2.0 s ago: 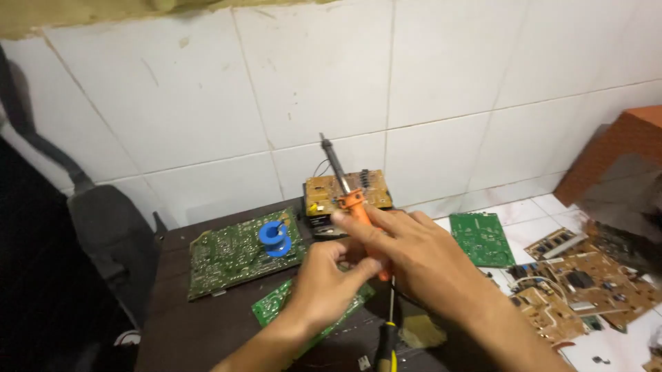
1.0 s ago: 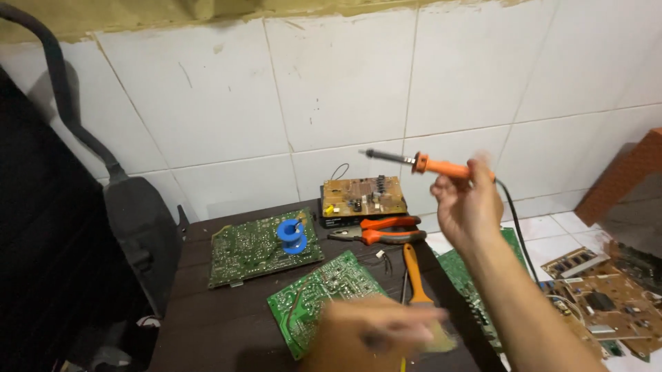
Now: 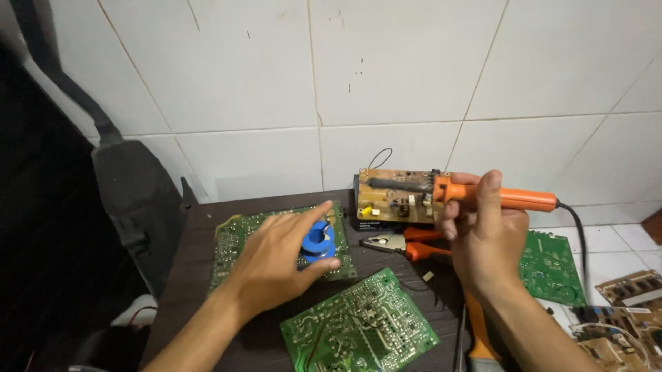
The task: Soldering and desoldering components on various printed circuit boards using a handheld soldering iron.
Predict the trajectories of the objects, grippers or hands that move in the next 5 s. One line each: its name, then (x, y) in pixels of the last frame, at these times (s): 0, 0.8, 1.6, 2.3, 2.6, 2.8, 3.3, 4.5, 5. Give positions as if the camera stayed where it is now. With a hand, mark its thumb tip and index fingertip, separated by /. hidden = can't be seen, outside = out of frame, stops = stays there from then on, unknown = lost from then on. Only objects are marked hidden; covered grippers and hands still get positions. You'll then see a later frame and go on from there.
orange soldering iron: (453, 191) (471, 222) (462, 228) (442, 240) stops
green circuit board with red wire: (360, 329) (360, 329) (366, 329) (363, 347) stops
left hand: (341, 260)/(329, 203) (348, 276)/(357, 240) (357, 293)/(362, 274) (362, 301)/(352, 301) stops
right hand: (493, 175)/(453, 180) (492, 183)/(474, 209) (474, 193)/(462, 220) (450, 205)/(443, 235) stops

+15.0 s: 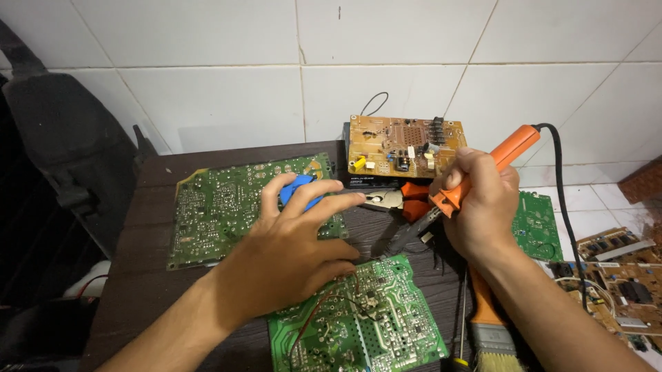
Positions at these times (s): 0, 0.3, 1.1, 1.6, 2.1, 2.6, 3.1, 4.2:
orange soldering iron: (451, 198) (456, 194) (462, 190) (465, 190) (467, 186) (470, 182) (473, 182) (480, 143)
short piece of solder wire: hidden hidden (366, 245) (366, 247) (363, 244) (366, 238) (366, 238) (344, 195)
left hand: (355, 268)/(352, 260) (352, 263)/(343, 258) (342, 244)/(347, 252) (348, 224)/(336, 244) (342, 226)/(336, 246) (351, 230)/(350, 232) (351, 251)/(348, 252) (321, 204)/(319, 204)
right hand: (462, 158)/(453, 188) (465, 155)/(465, 185) (472, 149)/(471, 177) (477, 152)/(480, 174) (481, 145)/(480, 172) (482, 142)/(479, 169) (485, 143)/(482, 169) (540, 120)/(490, 135)

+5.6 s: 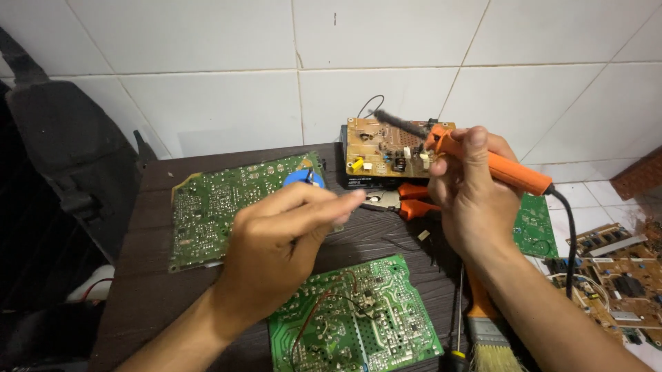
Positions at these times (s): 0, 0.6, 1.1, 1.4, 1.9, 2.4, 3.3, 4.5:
orange soldering iron: (455, 146) (418, 152) (401, 160) (417, 155) (417, 154) (411, 160) (417, 166) (484, 166)
left hand: (337, 214)/(361, 199) (351, 211)/(354, 201) (348, 212)/(336, 229) (356, 213)/(348, 192) (345, 205)/(352, 204) (346, 209)/(357, 204) (363, 227)/(364, 213) (346, 229)/(341, 240)
right hand: (477, 130)/(462, 139) (380, 198)/(412, 149) (361, 212)/(394, 160) (367, 197)/(409, 153) (369, 198)/(409, 153) (365, 199)/(403, 158) (366, 199)/(407, 166) (539, 129)/(487, 154)

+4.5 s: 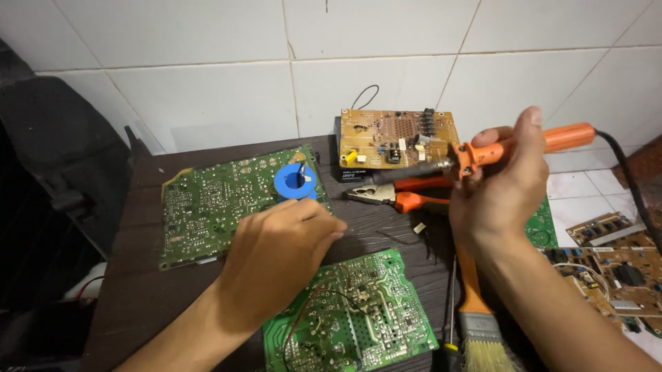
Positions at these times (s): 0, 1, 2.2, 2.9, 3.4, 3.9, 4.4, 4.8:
orange soldering iron: (481, 156) (444, 186) stops
left hand: (340, 224)/(335, 234) (354, 253)/(356, 249) (346, 231)/(333, 260) (346, 233)/(339, 256) (347, 236)/(341, 255) (345, 232)/(336, 258) (346, 233)/(335, 262) (347, 234)/(336, 264)
right hand: (538, 116)/(484, 143) (451, 148)/(441, 177) (444, 150)/(433, 179) stops

